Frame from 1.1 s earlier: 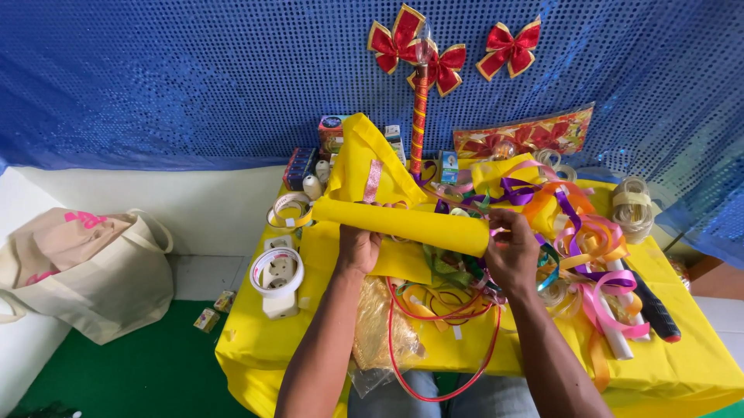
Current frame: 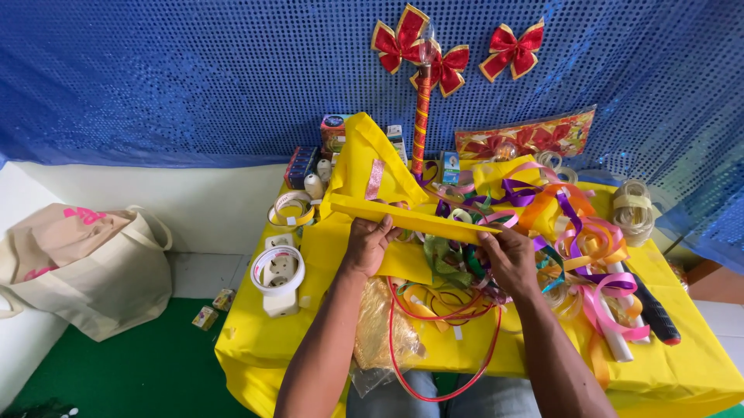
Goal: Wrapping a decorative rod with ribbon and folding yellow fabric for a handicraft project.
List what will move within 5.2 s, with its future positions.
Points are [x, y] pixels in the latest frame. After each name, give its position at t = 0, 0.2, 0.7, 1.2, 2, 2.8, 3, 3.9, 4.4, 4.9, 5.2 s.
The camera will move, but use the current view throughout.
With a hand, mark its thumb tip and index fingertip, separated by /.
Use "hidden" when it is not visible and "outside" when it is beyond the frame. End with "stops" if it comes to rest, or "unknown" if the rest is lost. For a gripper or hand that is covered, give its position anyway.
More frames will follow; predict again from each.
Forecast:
left hand: [389, 214]/[388, 205] [388, 211]/[385, 205] [386, 214]/[384, 208] [390, 215]/[388, 206] [400, 220]/[394, 206] [397, 217]/[390, 211] [398, 221]/[395, 210] [405, 221]/[398, 209] stops
right hand: [484, 234]/[475, 234] [469, 242]/[466, 231] [464, 245]/[463, 233] [462, 246]/[456, 233] [464, 242]/[458, 236] [453, 252]/[454, 234] [466, 240]/[461, 234] [467, 238]/[454, 256] [462, 248]/[456, 241] [463, 248]/[458, 240] [463, 247]/[461, 234]

